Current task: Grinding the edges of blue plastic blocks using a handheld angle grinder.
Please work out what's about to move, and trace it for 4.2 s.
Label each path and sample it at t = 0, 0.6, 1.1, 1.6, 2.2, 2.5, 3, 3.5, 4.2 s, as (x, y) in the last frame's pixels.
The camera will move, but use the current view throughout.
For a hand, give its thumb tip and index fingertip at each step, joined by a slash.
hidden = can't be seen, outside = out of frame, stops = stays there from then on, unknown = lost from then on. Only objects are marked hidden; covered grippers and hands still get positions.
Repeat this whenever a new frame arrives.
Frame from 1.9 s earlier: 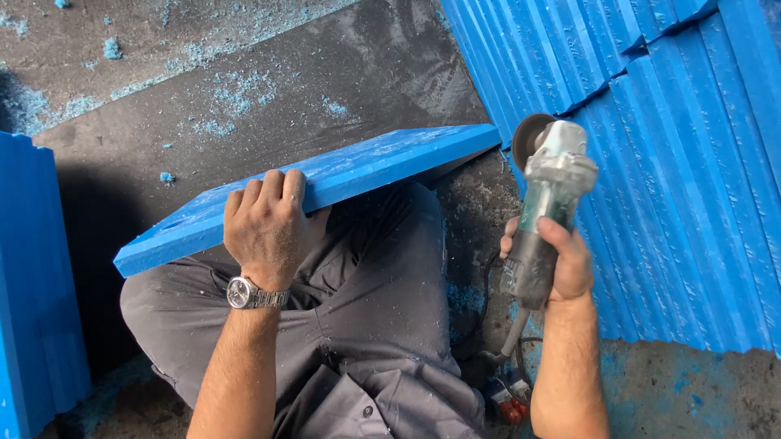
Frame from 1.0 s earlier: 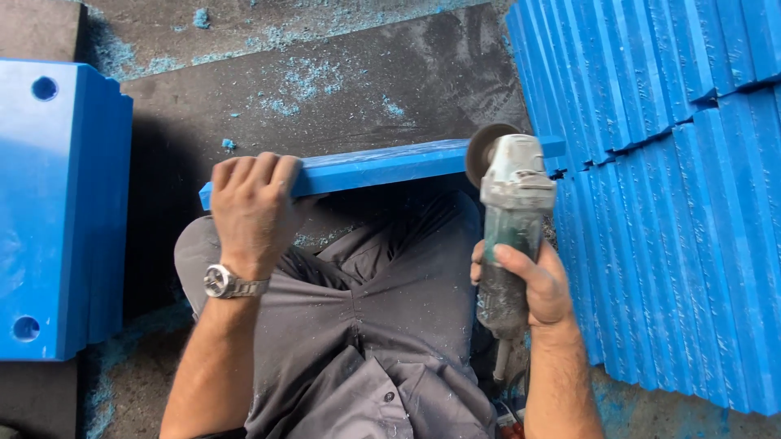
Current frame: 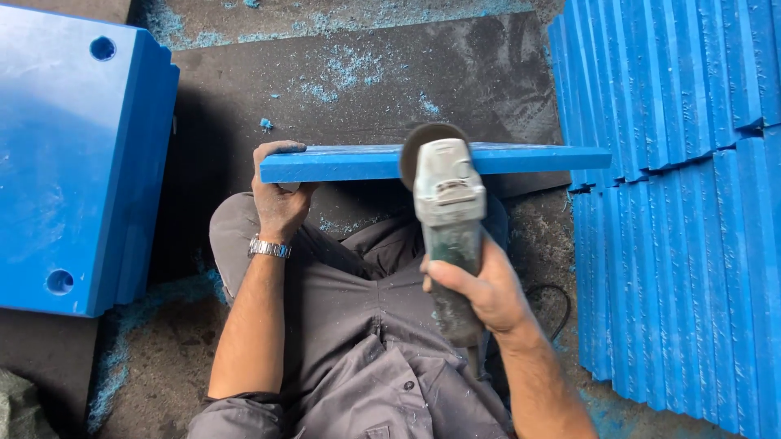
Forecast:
angle grinder: (451, 232) (470, 238) (503, 238) (384, 236) (346, 244) (386, 243) (454, 245) (357, 289) (470, 276)
right hand: (435, 268)/(435, 243) (461, 269)/(453, 255) (491, 267)/(474, 256) (370, 277)/(373, 243) (335, 287)/(342, 249) (373, 282)/(376, 246) (442, 282)/(437, 262) (360, 313)/(344, 285) (474, 285)/(449, 267)

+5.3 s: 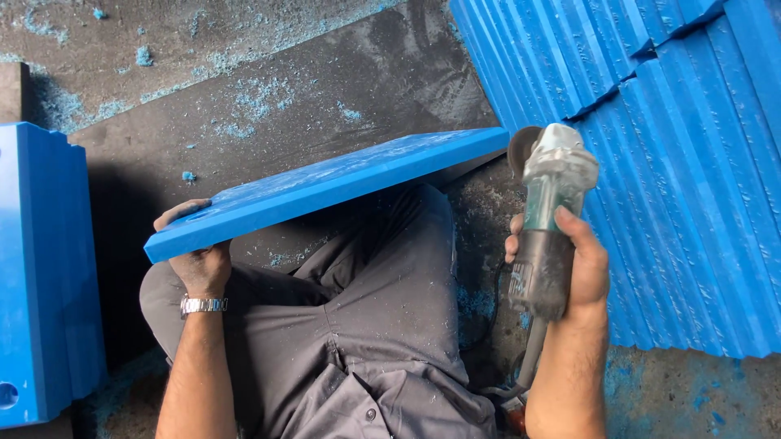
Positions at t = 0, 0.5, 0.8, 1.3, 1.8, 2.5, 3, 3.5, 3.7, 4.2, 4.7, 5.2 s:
blue plastic block: (336, 179) (325, 138) (319, 96) (271, 109) (331, 119) (307, 172) (308, 168) (325, 179) (328, 176) (283, 61) (239, 98) (311, 104)
angle grinder: (550, 217) (552, 239) (559, 239) (539, 247) (544, 231) (410, 300) (252, 372) (471, 261) (571, 215) (558, 223) (534, 231) (523, 221)
left hand: (235, 220)/(195, 203) (214, 185)/(183, 163) (238, 83)/(195, 47) (401, 49)/(397, 26) (269, 168)/(207, 131) (245, 236)/(180, 221) (236, 235)/(198, 217) (260, 238)/(210, 223) (257, 240)/(207, 223) (154, 68)/(108, 53) (407, 1)/outside (318, 114)/(284, 80)
right hand: (564, 211)/(528, 203) (568, 237)/(538, 225) (567, 241)/(538, 229) (547, 259)/(524, 232) (550, 251)/(522, 224) (416, 340)/(391, 293) (238, 414)/(244, 353) (477, 267)/(449, 254) (589, 212)/(548, 201) (575, 216)/(542, 208) (549, 227)/(521, 219) (529, 233)/(511, 205)

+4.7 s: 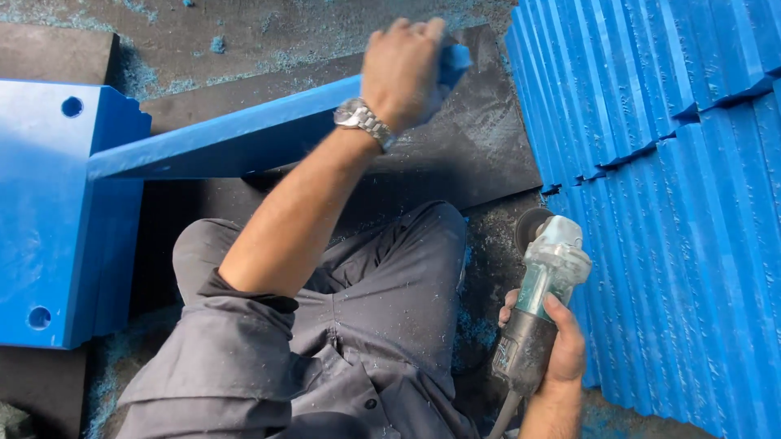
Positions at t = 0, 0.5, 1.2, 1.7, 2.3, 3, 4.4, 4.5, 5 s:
blue plastic block: (281, 128) (345, 143) (326, 184) (353, 187) (353, 189) (351, 185) (343, 182) (343, 182) (325, 187)
angle grinder: (538, 299) (529, 288) (545, 235) (546, 230) (518, 237) (503, 237) (479, 242) (486, 245) (407, 258)
left hand: (448, 67)/(440, 40) (349, 153)/(324, 119) (237, 214)/(183, 198) (242, 223)/(188, 202) (245, 220)/(191, 199) (248, 220)/(192, 200) (249, 223)/(189, 205) (250, 221)/(190, 203) (245, 227)/(183, 206)
right hand: (554, 298)/(527, 284) (532, 301)/(518, 269) (547, 234)/(531, 216) (541, 230)/(528, 213) (509, 245)/(499, 228) (492, 242)/(483, 233) (466, 251)/(461, 236) (470, 251)/(465, 237) (390, 276)/(393, 258)

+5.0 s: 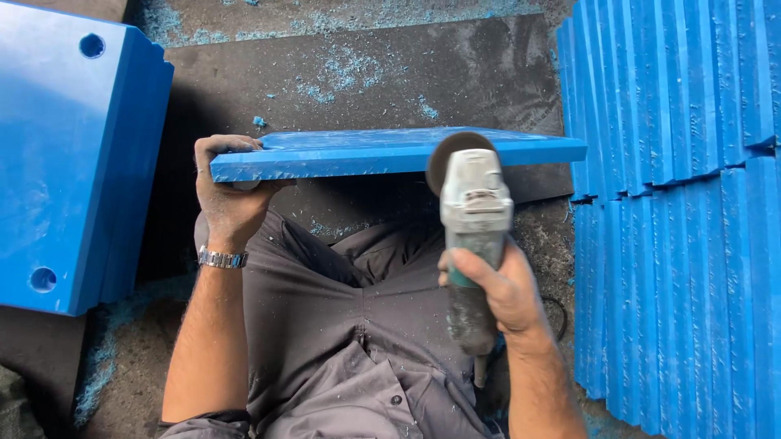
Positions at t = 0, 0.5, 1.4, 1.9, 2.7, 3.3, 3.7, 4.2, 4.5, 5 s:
blue plastic block: (390, 152) (388, 148) (384, 148) (392, 152) (388, 150) (386, 148) (392, 156) (390, 168) (394, 169) (405, 153)
angle grinder: (473, 241) (373, 244) (400, 241) (292, 250) (332, 254) (266, 284) (456, 270) (501, 276) (515, 270) (616, 300)
left hand: (298, 179)/(242, 144) (293, 177)/(240, 144) (285, 172)/(234, 146) (280, 165)/(237, 142) (288, 167)/(241, 141) (278, 170)/(242, 146) (280, 174)/(252, 151) (278, 174)/(254, 152) (278, 169)/(251, 154) (305, 168)/(262, 140)
right hand: (457, 258)/(453, 239) (354, 265)/(366, 234) (386, 252)/(386, 237) (265, 279)/(283, 242) (305, 273)/(323, 243) (239, 301)/(259, 272) (455, 268)/(439, 250) (507, 280)/(486, 259) (515, 276)/(491, 257) (634, 290)/(606, 278)

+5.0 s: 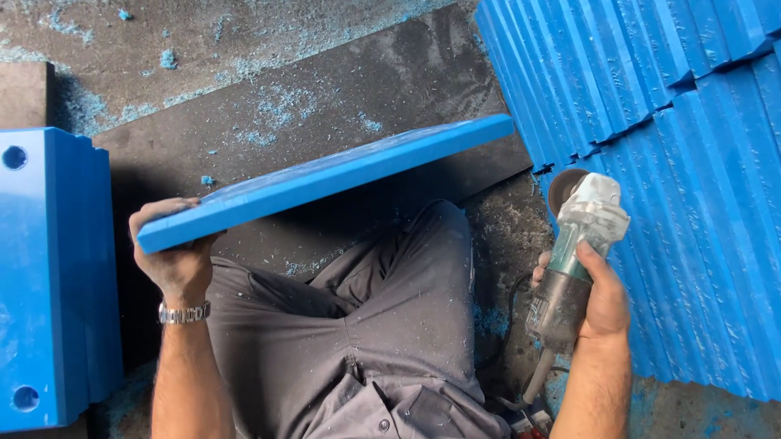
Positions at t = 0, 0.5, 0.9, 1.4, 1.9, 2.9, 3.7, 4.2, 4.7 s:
blue plastic block: (330, 177) (303, 93) (303, 98) (338, 119) (337, 156) (352, 176) (354, 178) (348, 180) (341, 184)
angle grinder: (575, 259) (549, 263) (539, 255) (567, 237) (578, 224) (544, 235) (516, 238) (434, 256) (462, 259)
left hand: (232, 224)/(177, 211) (301, 56)/outside (452, 58)/(468, 29) (289, 133)/(210, 89) (272, 190)/(187, 176) (279, 215)/(203, 202) (281, 218)/(207, 204) (286, 220)/(209, 208) (276, 222)/(202, 210)
right hand: (586, 245)/(562, 239) (553, 257)/(534, 245) (542, 246)/(522, 236) (579, 248)/(551, 213) (588, 230)/(556, 201) (548, 245)/(520, 215) (508, 258)/(486, 233) (426, 282)/(416, 252) (461, 267)/(445, 239)

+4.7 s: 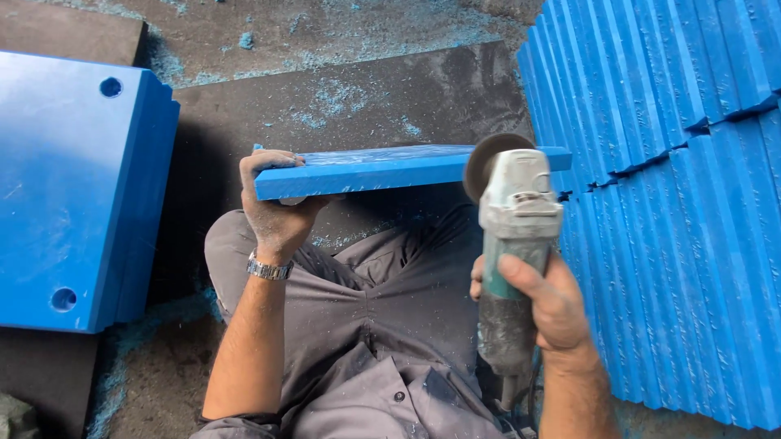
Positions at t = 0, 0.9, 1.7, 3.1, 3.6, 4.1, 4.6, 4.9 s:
blue plastic block: (409, 168) (412, 173) (396, 172) (419, 170) (417, 182) (404, 183) (383, 122) (376, 119)
angle grinder: (512, 254) (363, 267) (409, 271) (340, 311) (563, 289) (591, 300) (526, 267) (527, 267)
left hand: (340, 191)/(285, 161) (322, 191)/(286, 167) (331, 198)/(291, 169) (328, 195)/(302, 172) (340, 202)/(308, 181) (336, 197)/(293, 174) (255, 143)/(235, 148) (231, 144)/(239, 153)
right hand: (515, 257)/(495, 236) (344, 297)/(349, 260) (394, 290)/(388, 265) (332, 320)/(326, 286) (572, 287)/(532, 279) (586, 305)/(582, 288) (502, 295)/(540, 272) (504, 287)/(538, 272)

